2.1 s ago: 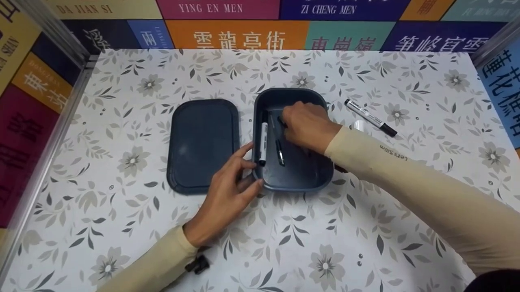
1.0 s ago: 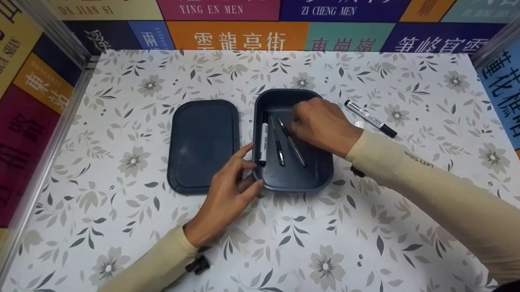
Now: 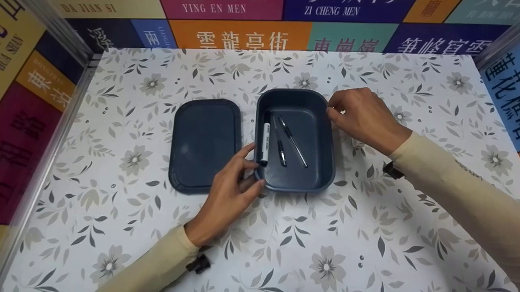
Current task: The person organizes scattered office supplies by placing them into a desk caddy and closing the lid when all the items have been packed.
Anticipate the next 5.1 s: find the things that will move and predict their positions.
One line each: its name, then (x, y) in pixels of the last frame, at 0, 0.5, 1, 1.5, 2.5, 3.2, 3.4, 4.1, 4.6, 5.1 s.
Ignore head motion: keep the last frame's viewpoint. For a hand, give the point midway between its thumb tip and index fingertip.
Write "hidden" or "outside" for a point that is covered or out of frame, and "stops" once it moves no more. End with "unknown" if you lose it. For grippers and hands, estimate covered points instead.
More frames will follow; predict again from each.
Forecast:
small white stapler: (360, 132) (360, 132) (360, 132) (359, 135) (356, 135) (352, 127) (348, 126) (325, 126) (303, 135) (288, 147)
right hand: (333, 107) (354, 112) (365, 119) (364, 128) (362, 126) (358, 119) (353, 116) (331, 118) (312, 128) (298, 142)

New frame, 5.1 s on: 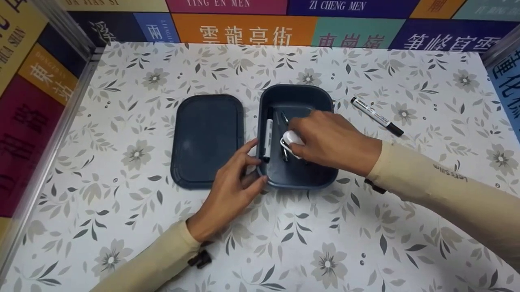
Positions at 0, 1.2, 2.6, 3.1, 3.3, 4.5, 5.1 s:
small white stapler: (292, 144) (280, 167) stops
right hand: (301, 138) (288, 160) (317, 138) (338, 119) (346, 116) (381, 120) (383, 115)

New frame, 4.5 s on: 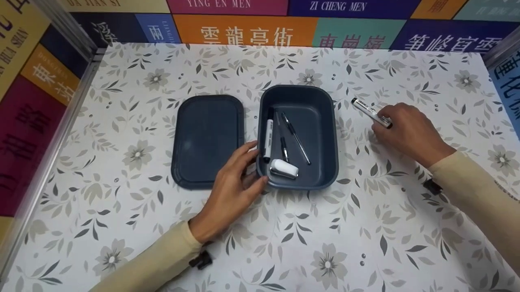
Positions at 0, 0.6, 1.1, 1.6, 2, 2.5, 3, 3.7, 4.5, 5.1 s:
white marker with black cap: (377, 117) (377, 116) (376, 116) (374, 116) (374, 116) (373, 115) (367, 114) (356, 111) (335, 108) (316, 115)
right hand: (382, 120) (383, 115) (384, 118) (384, 119) (385, 119) (383, 120) (376, 118) (368, 115) (349, 113) (329, 118)

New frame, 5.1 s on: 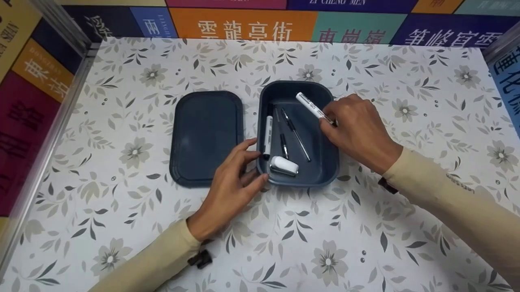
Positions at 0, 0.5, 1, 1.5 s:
white marker with black cap: (316, 111) (310, 114) (305, 122) (303, 132)
right hand: (329, 114) (323, 117) stops

